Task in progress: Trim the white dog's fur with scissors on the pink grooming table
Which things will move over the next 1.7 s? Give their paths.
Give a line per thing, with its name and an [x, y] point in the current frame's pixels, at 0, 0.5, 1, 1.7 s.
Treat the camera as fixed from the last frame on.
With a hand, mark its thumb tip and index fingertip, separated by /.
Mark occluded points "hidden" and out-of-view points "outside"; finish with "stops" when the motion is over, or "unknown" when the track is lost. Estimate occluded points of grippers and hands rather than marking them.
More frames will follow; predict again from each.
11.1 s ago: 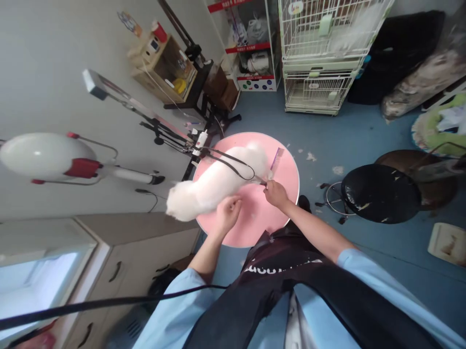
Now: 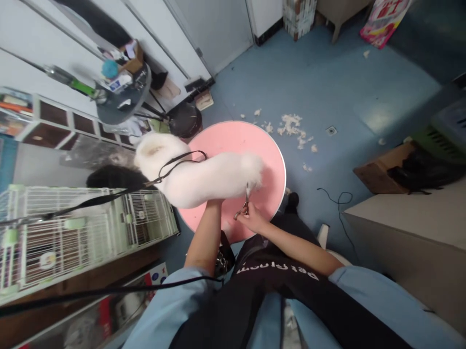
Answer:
fluffy white dog: hidden hidden [204, 177] [195, 159]
metal grooming scissors: [247, 202] [253, 205] [269, 134] [250, 191]
right hand: [240, 217]/[245, 212] [244, 218]/[250, 211] [254, 148]/[258, 149] [246, 210]/[247, 198]

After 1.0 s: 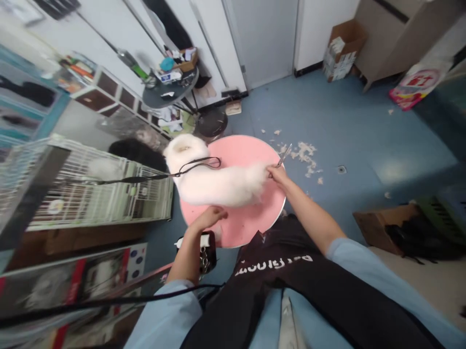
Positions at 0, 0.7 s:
fluffy white dog: [215, 180] [213, 164]
metal grooming scissors: [281, 160] [249, 205]
left hand: [232, 206]/[230, 215] [220, 153]/[222, 148]
right hand: [265, 168]/[268, 170] [242, 221]/[246, 209]

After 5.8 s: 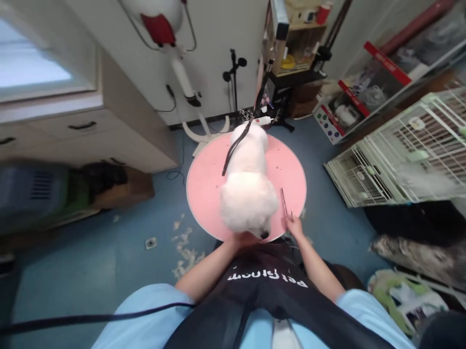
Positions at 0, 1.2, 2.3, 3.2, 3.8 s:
metal grooming scissors: [285, 208] [248, 184] [275, 186] [262, 235] [246, 214]
metal grooming comb: hidden [255, 213] hidden hidden [260, 203]
right hand: [284, 216]/[286, 221] [272, 175]/[272, 178] [277, 200]/[272, 201] [267, 219]/[266, 219] [235, 214]/[239, 214]

